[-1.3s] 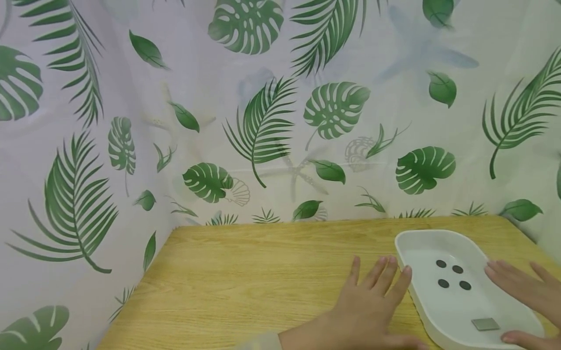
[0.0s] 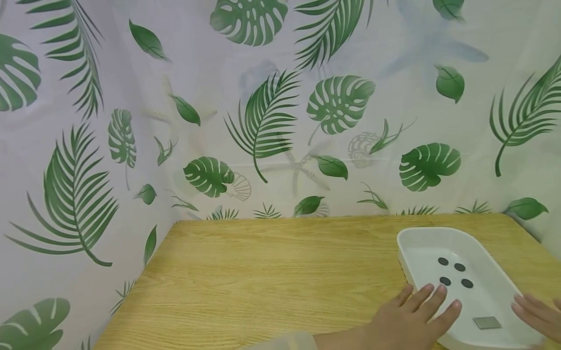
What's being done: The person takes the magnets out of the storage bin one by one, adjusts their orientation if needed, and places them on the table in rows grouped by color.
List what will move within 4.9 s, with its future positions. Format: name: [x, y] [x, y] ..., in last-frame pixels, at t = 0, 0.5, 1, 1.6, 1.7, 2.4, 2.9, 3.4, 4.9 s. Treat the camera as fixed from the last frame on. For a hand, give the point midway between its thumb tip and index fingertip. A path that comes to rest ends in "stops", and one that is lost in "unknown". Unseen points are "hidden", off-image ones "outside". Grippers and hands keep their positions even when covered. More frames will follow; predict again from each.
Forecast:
white plastic storage bin: [464, 285] [464, 285] [464, 285] [463, 283] [461, 283] [447, 278] [440, 277] [423, 272] [395, 271]
left hand: [448, 322] [452, 329] [448, 328] [451, 322] [451, 321] [436, 310] [428, 303] [412, 297] [378, 295]

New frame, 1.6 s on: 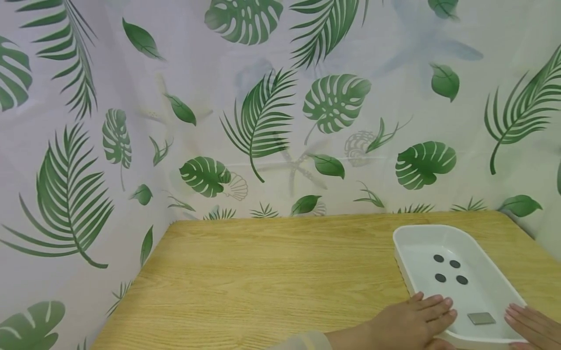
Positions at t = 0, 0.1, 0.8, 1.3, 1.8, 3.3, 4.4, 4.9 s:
white plastic storage bin: [458, 281] [457, 280] [443, 276] [436, 275] [419, 271] [391, 270] [373, 276] [363, 284]
left hand: [447, 319] [446, 318] [432, 307] [424, 301] [409, 295] [375, 293] [356, 299] [348, 311]
right hand: [501, 319] [500, 322] [477, 332] [468, 320] [449, 322] [417, 304] [402, 309] [396, 319]

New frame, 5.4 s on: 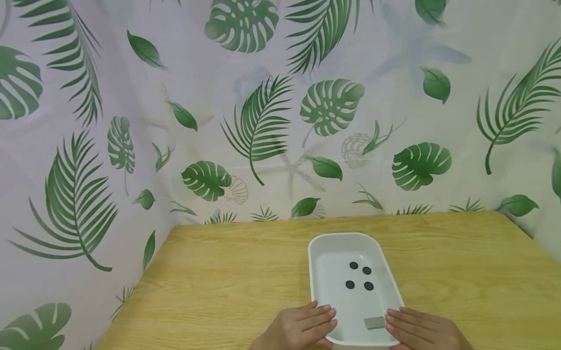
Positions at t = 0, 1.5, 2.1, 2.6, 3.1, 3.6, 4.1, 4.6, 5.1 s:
left hand: [340, 320] [333, 319] [338, 298] [337, 291] [342, 273] [351, 241] [351, 225] [351, 228] [356, 246]
right hand: [388, 324] [389, 334] stops

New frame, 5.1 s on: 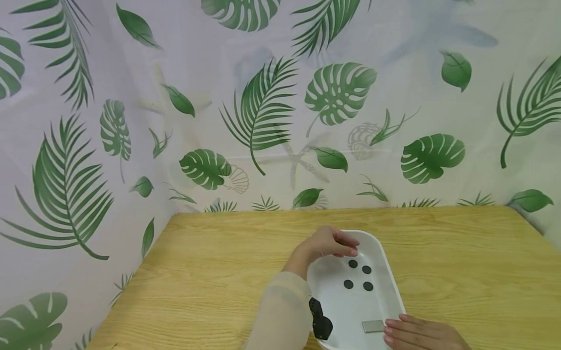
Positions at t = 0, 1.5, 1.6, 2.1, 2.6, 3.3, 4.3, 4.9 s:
round black magnet: [352, 263] [354, 263] [354, 262] [360, 264] [371, 262] [364, 257] [321, 252] [292, 246]
left hand: [360, 242] [356, 257] [356, 257] [362, 258] [370, 256] [364, 253] [326, 249] [300, 243]

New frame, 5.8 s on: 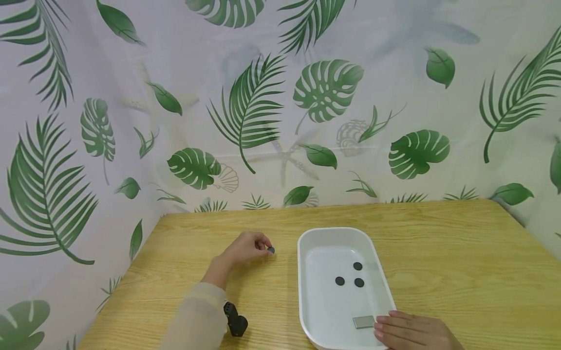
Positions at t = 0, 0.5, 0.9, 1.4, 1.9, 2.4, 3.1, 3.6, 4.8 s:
left hand: [281, 245] [283, 244] [283, 242] [284, 238] [286, 229] [294, 226] [320, 219] [336, 219] [347, 255]

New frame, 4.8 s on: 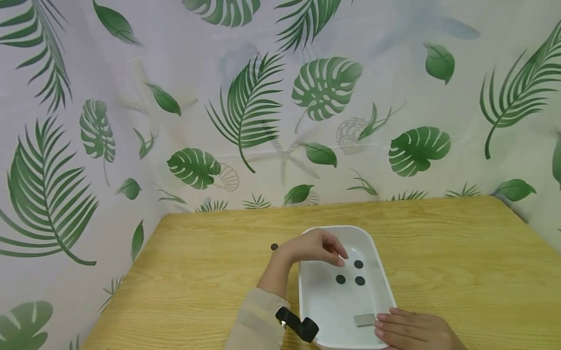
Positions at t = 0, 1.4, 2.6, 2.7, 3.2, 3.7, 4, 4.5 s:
round black magnet: [340, 279] [340, 279] [345, 279] [349, 275] [349, 257] [341, 251] [334, 247] [326, 241]
left hand: [348, 254] [342, 271] [346, 269] [349, 266] [350, 251] [343, 245] [337, 243] [329, 237]

